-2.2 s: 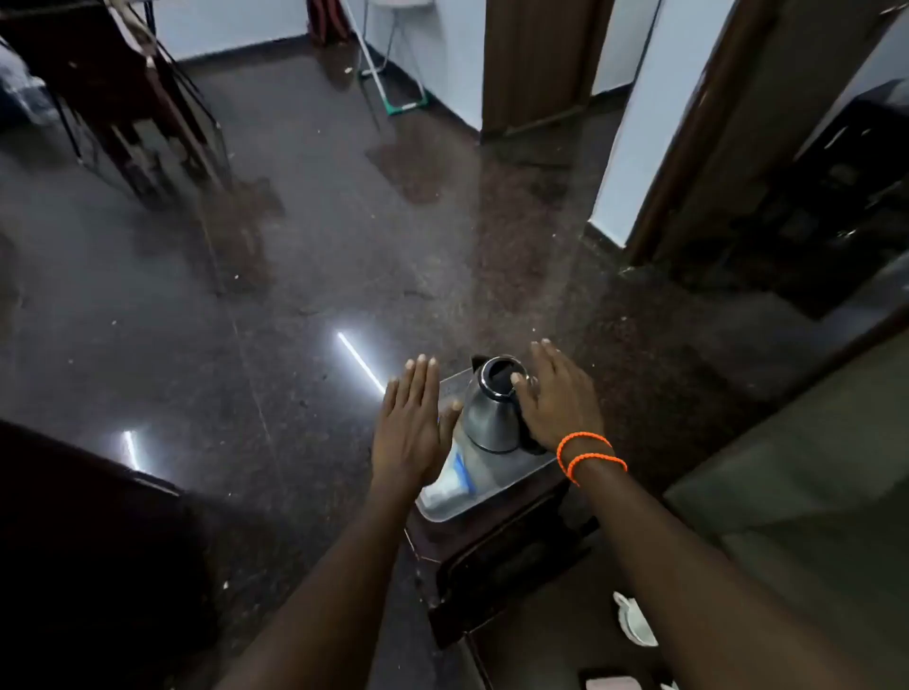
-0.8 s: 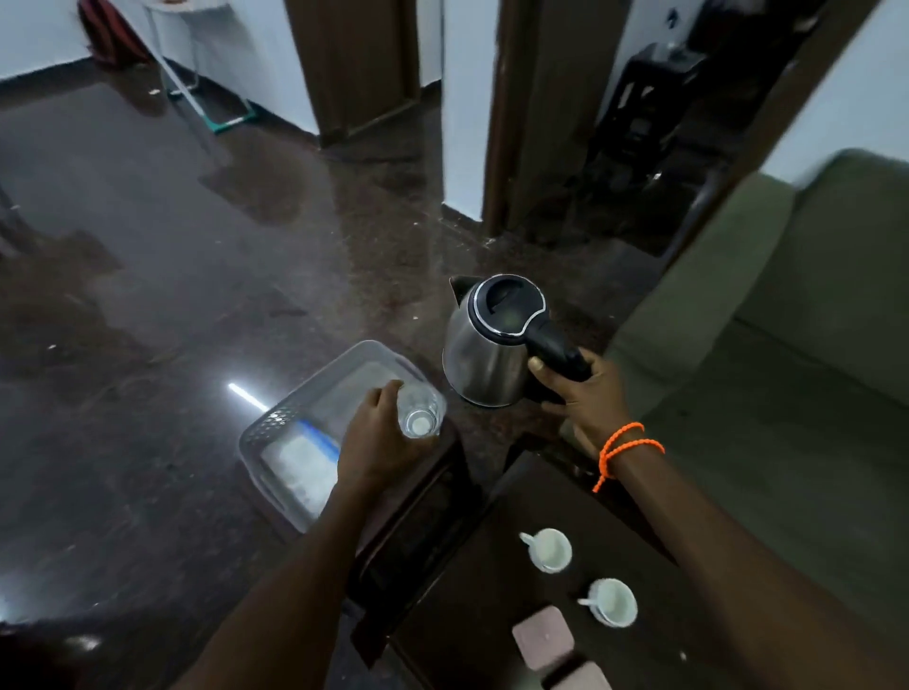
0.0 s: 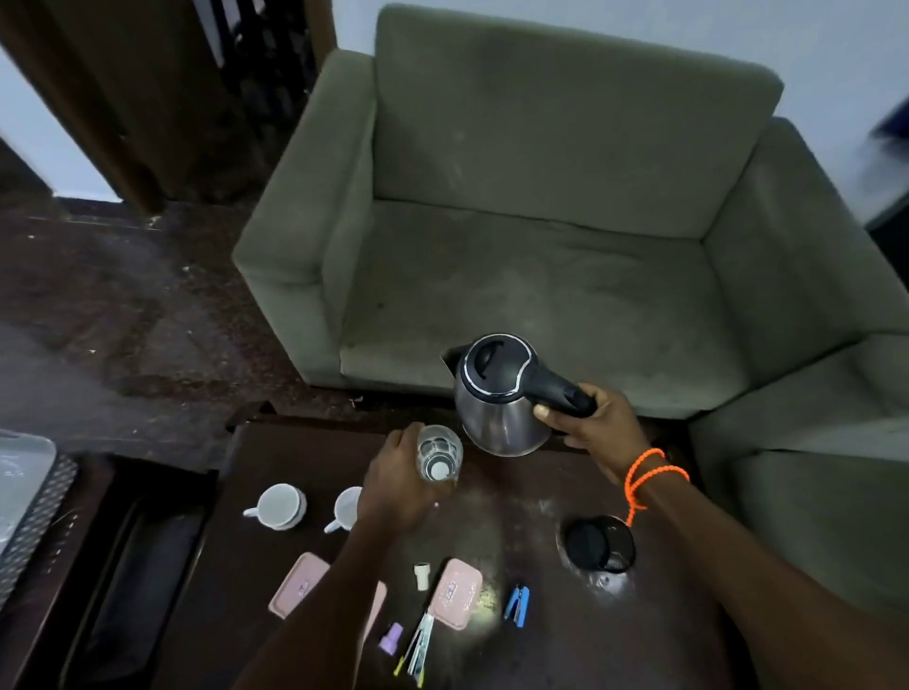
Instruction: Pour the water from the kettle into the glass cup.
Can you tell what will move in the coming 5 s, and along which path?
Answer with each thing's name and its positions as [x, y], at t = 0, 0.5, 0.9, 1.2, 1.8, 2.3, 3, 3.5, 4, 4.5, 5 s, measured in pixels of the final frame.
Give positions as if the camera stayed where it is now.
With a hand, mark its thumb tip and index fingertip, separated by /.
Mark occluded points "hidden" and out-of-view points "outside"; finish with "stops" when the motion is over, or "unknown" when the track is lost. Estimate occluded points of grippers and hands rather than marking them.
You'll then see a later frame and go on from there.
steel electric kettle: [503, 397] [531, 436] [512, 447] [508, 438] [512, 436] [517, 428] [521, 416] [520, 414] [511, 426] [513, 452] [430, 390]
clear drinking glass: [439, 454] [443, 476] stops
left hand: [459, 483]/[430, 431] [462, 503]/[438, 453] [440, 511]/[421, 451] [399, 507]/[390, 453] [395, 522]/[384, 469] [389, 525]/[380, 472] [391, 527]/[380, 474] [390, 533]/[379, 479] [383, 536]/[372, 480] [381, 537]/[371, 483] [366, 443]/[374, 442]
right hand: [536, 413]/[551, 407] [565, 455]/[583, 445] [533, 465]/[558, 452] [520, 476]/[532, 462] [529, 473]/[525, 464] [526, 463]/[525, 448] [532, 444]/[529, 431] [528, 441]/[526, 430] [523, 446]/[518, 439] [540, 471]/[561, 460] [483, 394]/[481, 365]

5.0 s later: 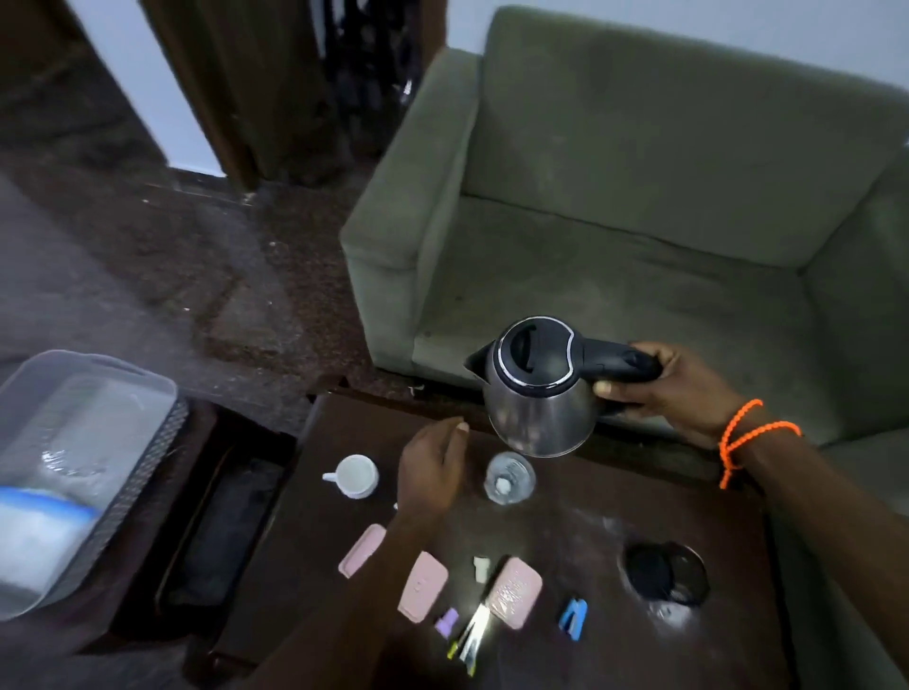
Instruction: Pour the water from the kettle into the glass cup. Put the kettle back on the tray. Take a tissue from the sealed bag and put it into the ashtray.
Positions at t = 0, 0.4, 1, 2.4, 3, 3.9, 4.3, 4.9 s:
steel electric kettle: [540, 387] [271, 313] [23, 384] [44, 409] stops
clear zip bag with blue seal: [40, 538] [40, 538] [40, 538] [73, 480] [212, 343] [444, 419] [453, 409] [524, 521]
white folded tissue: [36, 548] [36, 548] [36, 548] [11, 472] [181, 314] [387, 368] [402, 392] [515, 511]
left hand: [461, 429]/[466, 429] [227, 376]/[234, 362] outside [9, 492]/[45, 466] [118, 337]/[111, 369] [409, 386]/[401, 368] [387, 330]/[381, 361] [495, 450]/[500, 462]
right hand: [600, 398]/[594, 370] [303, 313]/[311, 294] [0, 385]/[9, 373] outside/[20, 465] [170, 360]/[138, 355] unknown

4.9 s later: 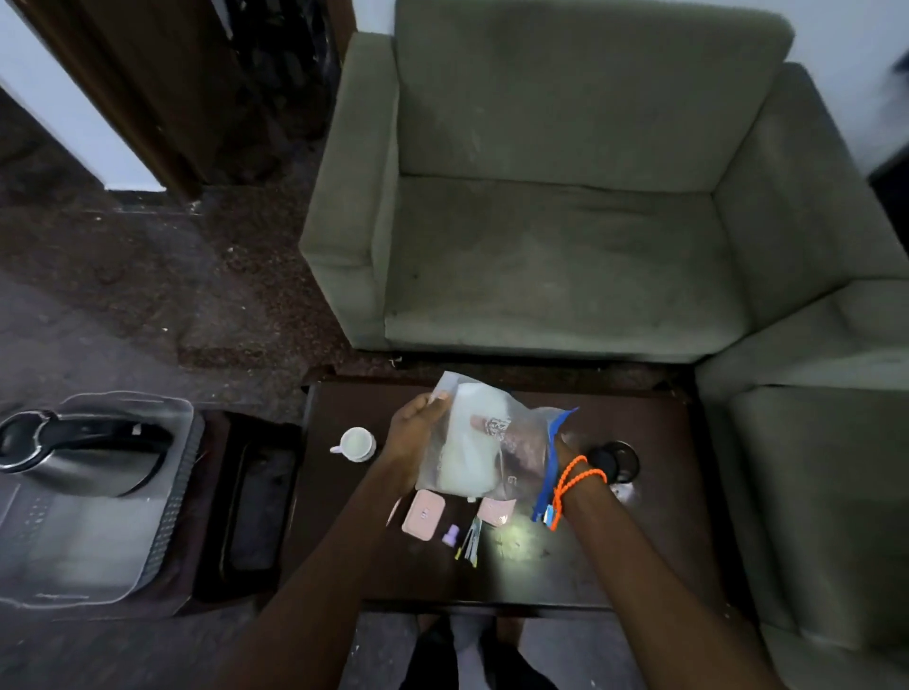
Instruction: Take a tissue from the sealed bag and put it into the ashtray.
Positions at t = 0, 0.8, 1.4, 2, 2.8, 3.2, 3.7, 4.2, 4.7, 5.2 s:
clear zip bag with blue seal: [490, 448] [514, 456] [518, 468] [438, 429] [199, 513] [103, 524] [64, 544] [61, 563] [39, 544] [72, 558]
white folded tissue: [473, 441] [669, 475] [623, 461] stops
left hand: [451, 403]/[456, 410] [487, 444]/[496, 442] [489, 448]/[501, 453] [395, 402]/[406, 404] [102, 546]/[143, 529] [7, 571]/[48, 563] outside/[20, 618] outside outside [34, 561]/[39, 554]
right hand: [562, 432]/[548, 436] [662, 480]/[669, 477] [630, 456]/[642, 468] [487, 423]/[488, 422] [229, 485]/[223, 483] [98, 449]/[98, 457] [75, 545]/[78, 540] [81, 518]/[83, 505] [90, 523]/[68, 533] [124, 575]/[106, 573]

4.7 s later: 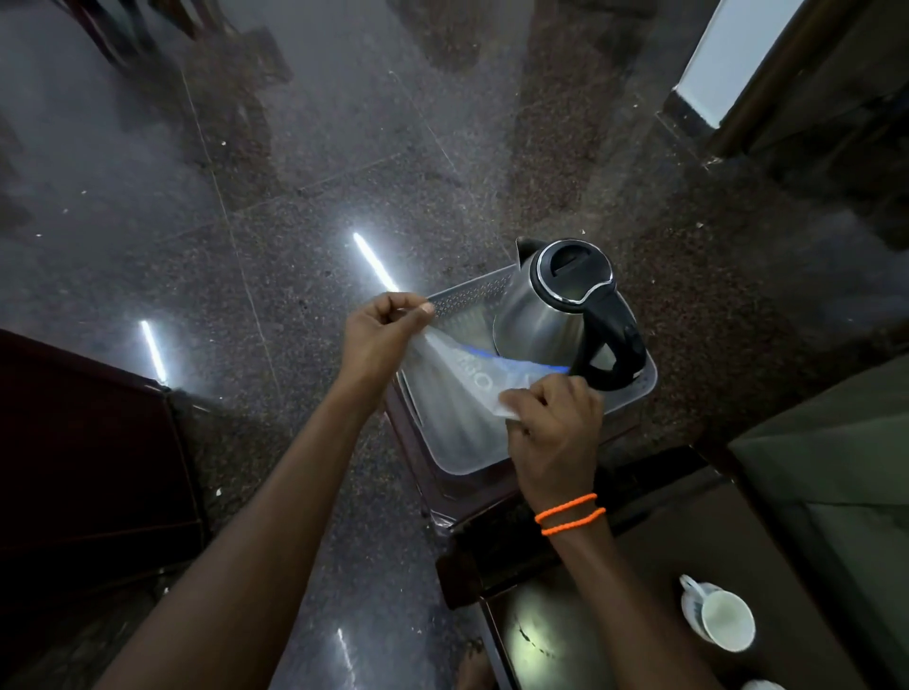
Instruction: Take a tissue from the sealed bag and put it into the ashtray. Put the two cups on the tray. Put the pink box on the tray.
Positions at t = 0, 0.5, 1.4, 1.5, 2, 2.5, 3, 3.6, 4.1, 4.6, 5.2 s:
clear zip bag with blue seal: [480, 377] [448, 387] [466, 405] stops
white teacup: [721, 617] [721, 617] [721, 617] [721, 617] [726, 627] [673, 509] [479, 344] [479, 321] [470, 326] stops
white teacup: outside outside outside outside outside [709, 554] [514, 387] stops
small pink box: outside outside outside outside outside outside outside outside outside outside [592, 537]
small pink box: outside outside outside outside outside outside outside outside outside outside [623, 584]
left hand: [430, 309]/[427, 308] [432, 353]/[437, 350] [578, 439]/[586, 419] [639, 498]/[650, 482] [711, 645]/[747, 610] [677, 551]/[670, 502] [493, 373]/[480, 323] [483, 352]/[479, 305] [623, 576]/[625, 514] outside [580, 564]/[622, 511]
right hand: [523, 409]/[506, 398] [456, 448]/[446, 423] [571, 473]/[581, 441] [632, 534]/[649, 501] outside [699, 590]/[724, 535] [501, 418]/[528, 373] [511, 422]/[524, 381] [666, 638]/[687, 596] outside [592, 622]/[642, 561]

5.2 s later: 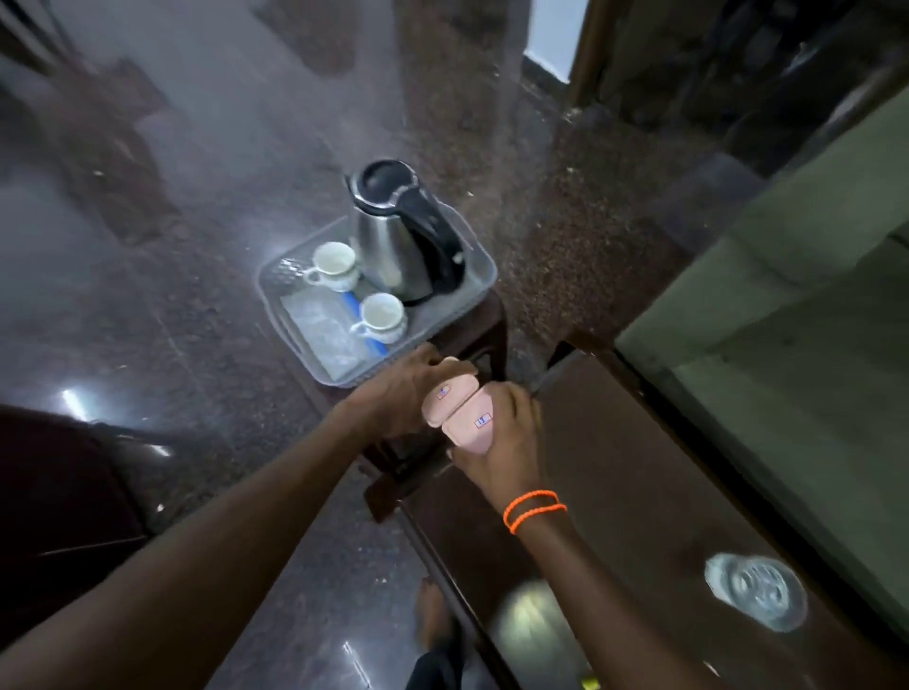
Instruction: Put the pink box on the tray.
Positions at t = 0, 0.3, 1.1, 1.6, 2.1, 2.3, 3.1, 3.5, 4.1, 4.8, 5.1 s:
small pink box: [449, 398] [329, 312] [333, 322] stops
small pink box: [473, 423] [349, 342] [341, 357] [350, 357] stops
small pink box: outside outside outside outside outside outside [587, 503] [374, 314] [299, 283] [311, 296] [312, 295]
left hand: [439, 419]/[468, 371] [309, 342]/[348, 289] [322, 337]/[333, 295] [389, 349]/[408, 319] [637, 617]/[650, 602] [687, 678]/[678, 670] [578, 490]/[569, 505] [350, 303]/[350, 313] [272, 266]/[276, 278] [285, 276]/[288, 286] [288, 288]/[291, 291]
right hand: [452, 458]/[482, 400] [320, 367]/[364, 324] [353, 354]/[353, 346] [431, 389]/[435, 378] [642, 624]/[652, 592] outside/[703, 672] [564, 532]/[603, 494] [345, 337]/[374, 300] [267, 296]/[303, 275] [333, 264]/[329, 267] [323, 288]/[325, 286]

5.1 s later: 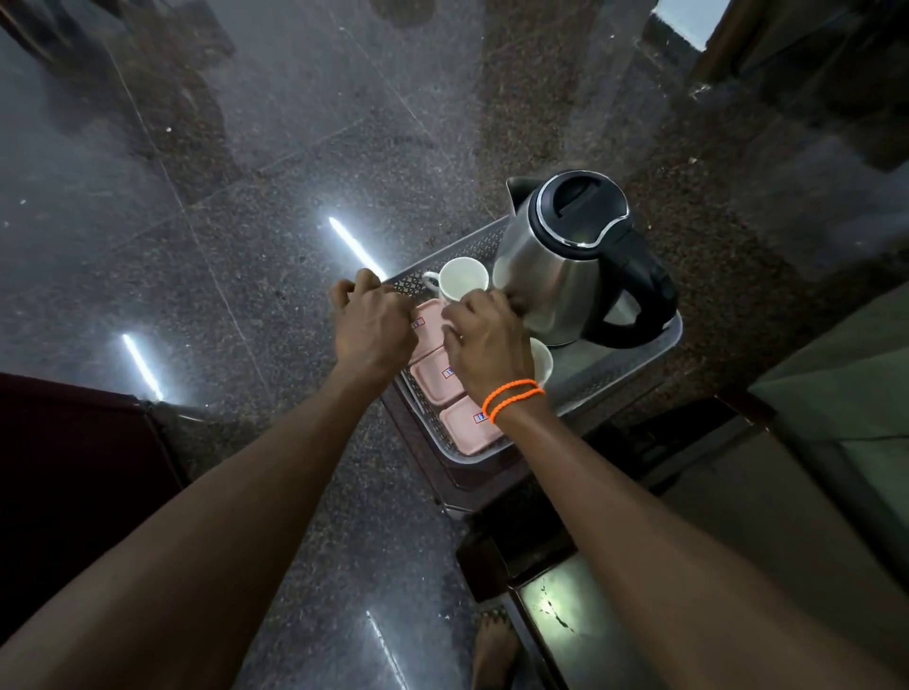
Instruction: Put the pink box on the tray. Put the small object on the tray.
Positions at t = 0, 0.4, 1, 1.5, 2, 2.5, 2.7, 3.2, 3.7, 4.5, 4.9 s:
small purple bottle: hidden hidden hidden outside [749, 672] [512, 378] [460, 365] [458, 373] [498, 402] hidden hidden
bunch of yellow-tipped pens: hidden hidden hidden outside outside [552, 409] [503, 402] [490, 421] [512, 440] hidden hidden
left hand: [402, 320]/[404, 321] [463, 327]/[468, 304] outside outside [735, 669]/[741, 662] [504, 385]/[506, 375] [459, 374]/[460, 354] [457, 375]/[458, 344] [658, 447]/[664, 417] outside outside
right hand: [453, 330]/[453, 324] [492, 364]/[487, 364] outside outside outside [547, 397]/[566, 377] [502, 386]/[521, 371] [496, 403]/[517, 385] [704, 503]/[722, 500] outside outside

